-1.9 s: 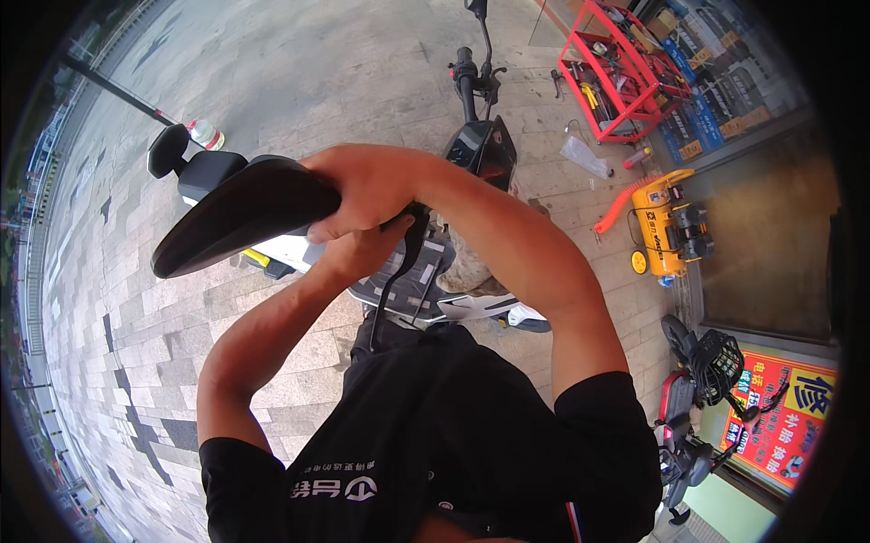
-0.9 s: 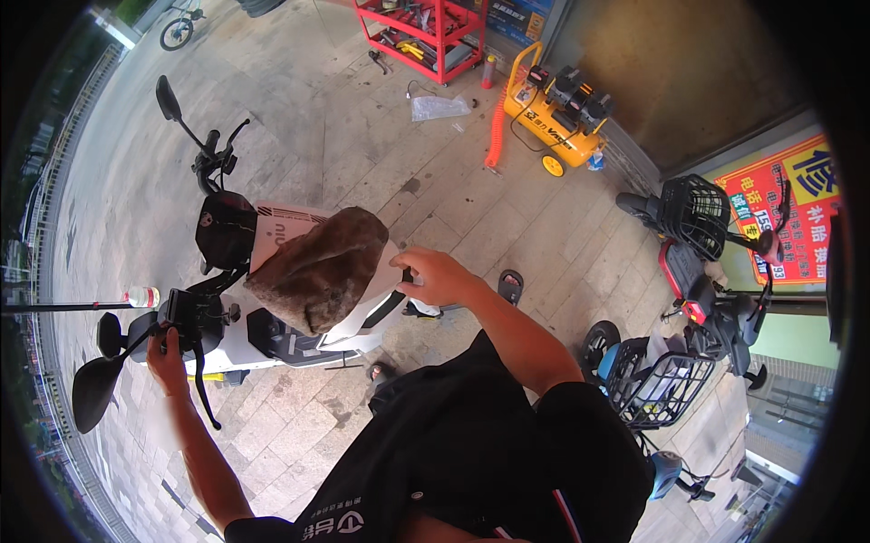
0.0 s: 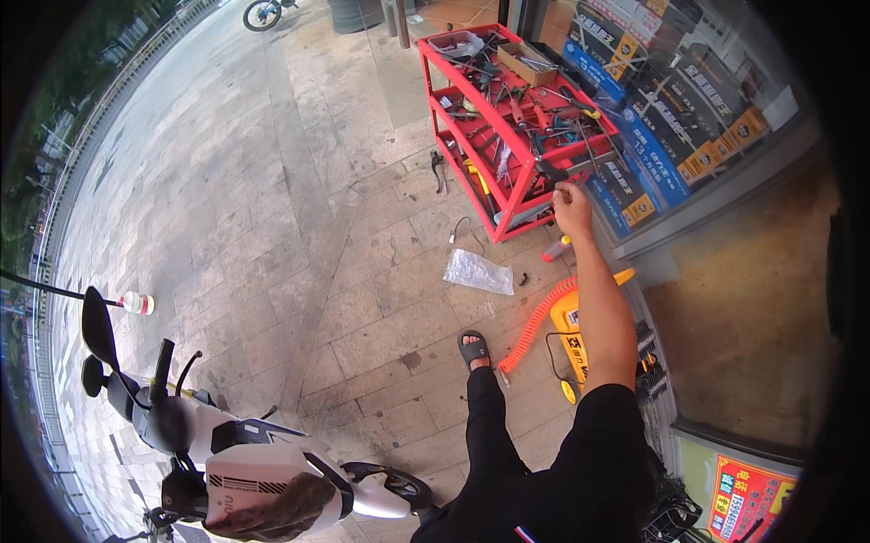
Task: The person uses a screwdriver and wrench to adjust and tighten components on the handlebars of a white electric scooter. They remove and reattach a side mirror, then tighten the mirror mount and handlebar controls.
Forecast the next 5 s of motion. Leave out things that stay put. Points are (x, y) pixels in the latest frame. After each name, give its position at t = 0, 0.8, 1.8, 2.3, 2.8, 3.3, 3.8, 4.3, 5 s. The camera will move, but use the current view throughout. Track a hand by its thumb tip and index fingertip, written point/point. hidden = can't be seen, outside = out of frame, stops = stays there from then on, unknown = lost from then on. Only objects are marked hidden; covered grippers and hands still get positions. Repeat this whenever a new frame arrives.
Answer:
silver combination wrench: hidden (540, 177) outside (183, 528) (180, 538) (186, 542) (184, 542) (177, 538) (176, 537)
left hand: outside outside outside outside (149, 523)/(145, 512) (159, 523)/(160, 518) (157, 520)/(160, 514) (159, 515)/(163, 507) (161, 528)/(155, 514)
right hand: (554, 191)/(555, 187) (539, 182)/(539, 175) outside (194, 536)/(186, 527) outside/(179, 536) outside/(187, 541) outside outside/(179, 536) outside/(176, 536)

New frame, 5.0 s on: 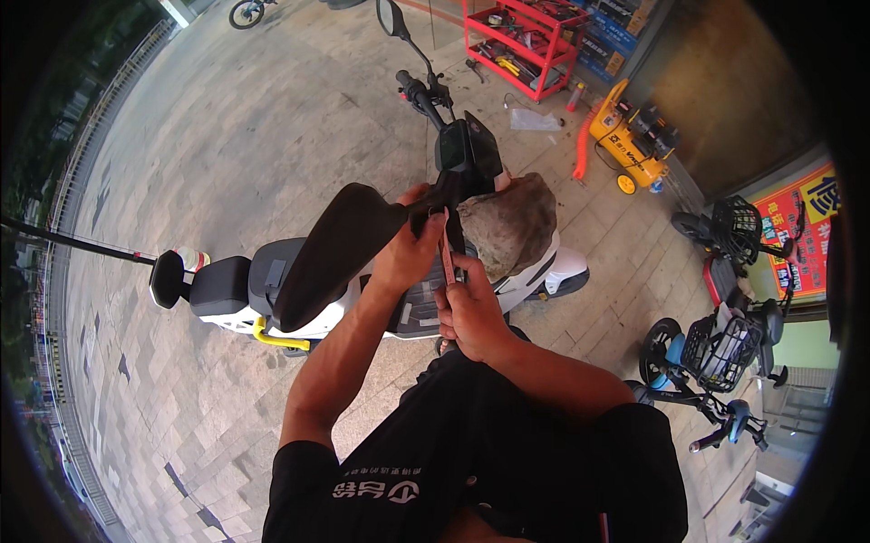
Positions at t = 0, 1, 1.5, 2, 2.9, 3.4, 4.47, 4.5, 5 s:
black side mirror: (336, 252) (335, 254) (330, 258) (331, 256) (333, 257) (352, 274) stops
silver combination wrench: (447, 261) (478, 240) (495, 198) (452, 265) (472, 248) (470, 195) (459, 259) stops
left hand: (440, 217)/(427, 197) (412, 190)/(424, 195) (416, 195)/(425, 198) stops
right hand: (447, 289)/(445, 261) (503, 253)/(468, 243) (525, 204)/(502, 206) (461, 290)/(450, 280) (487, 262)/(466, 265) (492, 184)/(496, 199) (470, 274)/(449, 271) (471, 273)/(450, 270) (467, 266)/(449, 271)

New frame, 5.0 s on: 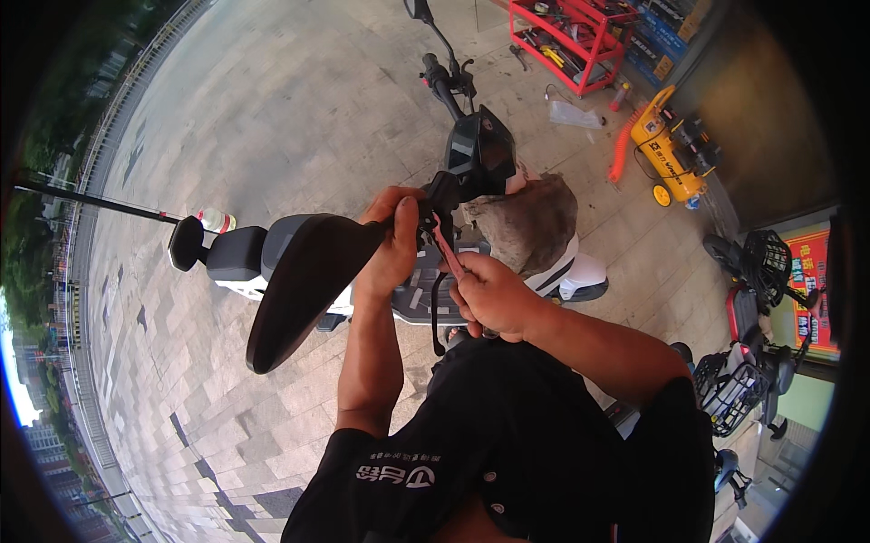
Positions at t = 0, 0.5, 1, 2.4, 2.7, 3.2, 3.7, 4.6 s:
black side mirror: (310, 282) (318, 285) (328, 304) (309, 127) (307, 129) (276, 172) (305, 273) (311, 302)
silver combination wrench: (451, 259) (464, 248) (481, 230) (546, 206) (514, 206) (421, 169) (478, 169) (474, 244)
left hand: (407, 199)/(418, 197) (410, 198)/(420, 199) (409, 200)/(420, 201) (395, 157)/(394, 162) (398, 173)/(399, 169) (392, 186)/(389, 175) (412, 207)/(401, 197) (421, 229)/(421, 224)
right hand: (455, 274)/(438, 276) (474, 261)/(459, 266) (501, 238)/(483, 247) (553, 233)/(545, 223) (514, 236)/(514, 226) (411, 206)/(417, 189) (486, 198)/(478, 178) (484, 258)/(488, 261)

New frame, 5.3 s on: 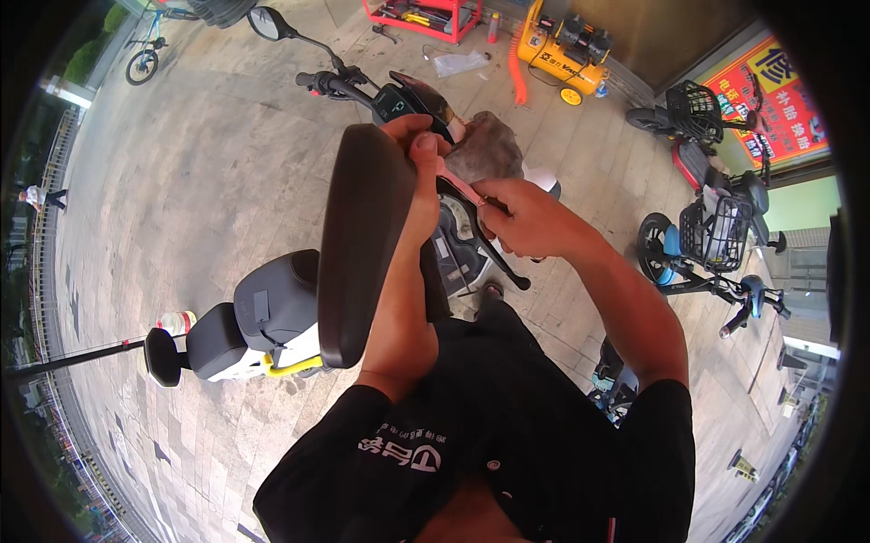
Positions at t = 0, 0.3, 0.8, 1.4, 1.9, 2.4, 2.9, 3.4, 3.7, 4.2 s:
black side mirror: (362, 242) (468, 93) (313, 140) (340, 147) (351, 188) (398, 199) (401, 194) (410, 199) (404, 203) (403, 198)
silver combination wrench: (470, 193) (475, 183) (482, 167) (501, 144) (490, 154) (503, 178) (491, 125) (497, 153) (492, 187) (494, 135)
left hand: (431, 139)/(423, 124) (466, 84)/(458, 73) (432, 94)/(431, 80) (457, 94)/(432, 68) (443, 91)/(437, 116) (456, 85)/(452, 111) stops
right hand: (488, 211)/(477, 214) (521, 168)/(517, 174) (494, 185)/(468, 174) (527, 151)/(493, 159) (506, 161)/(480, 170) (514, 190)/(472, 167) (506, 119)/(484, 138) (505, 156)/(502, 171) (501, 200)/(467, 194) (503, 130)/(493, 151)

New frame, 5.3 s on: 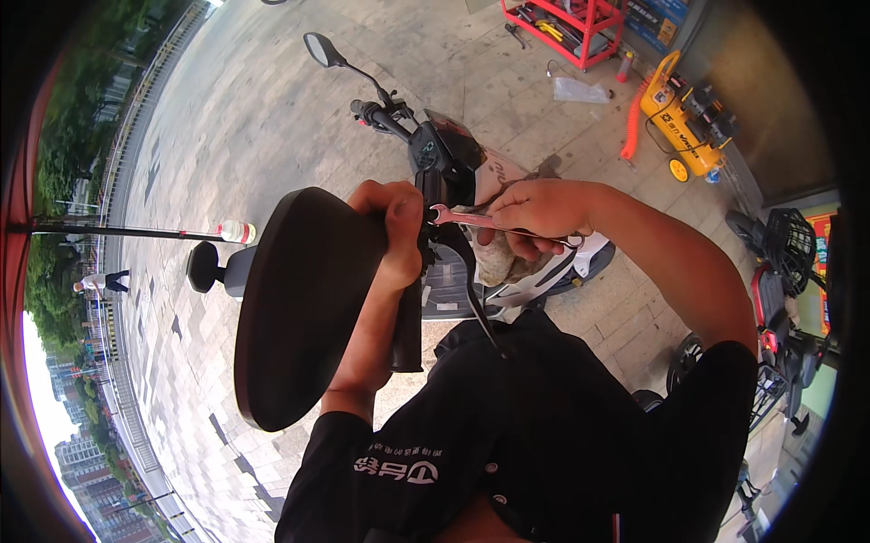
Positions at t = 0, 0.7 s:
silver combination wrench: (492, 223) (457, 276)
right hand: (494, 221)/(492, 244) (443, 274)/(426, 281)

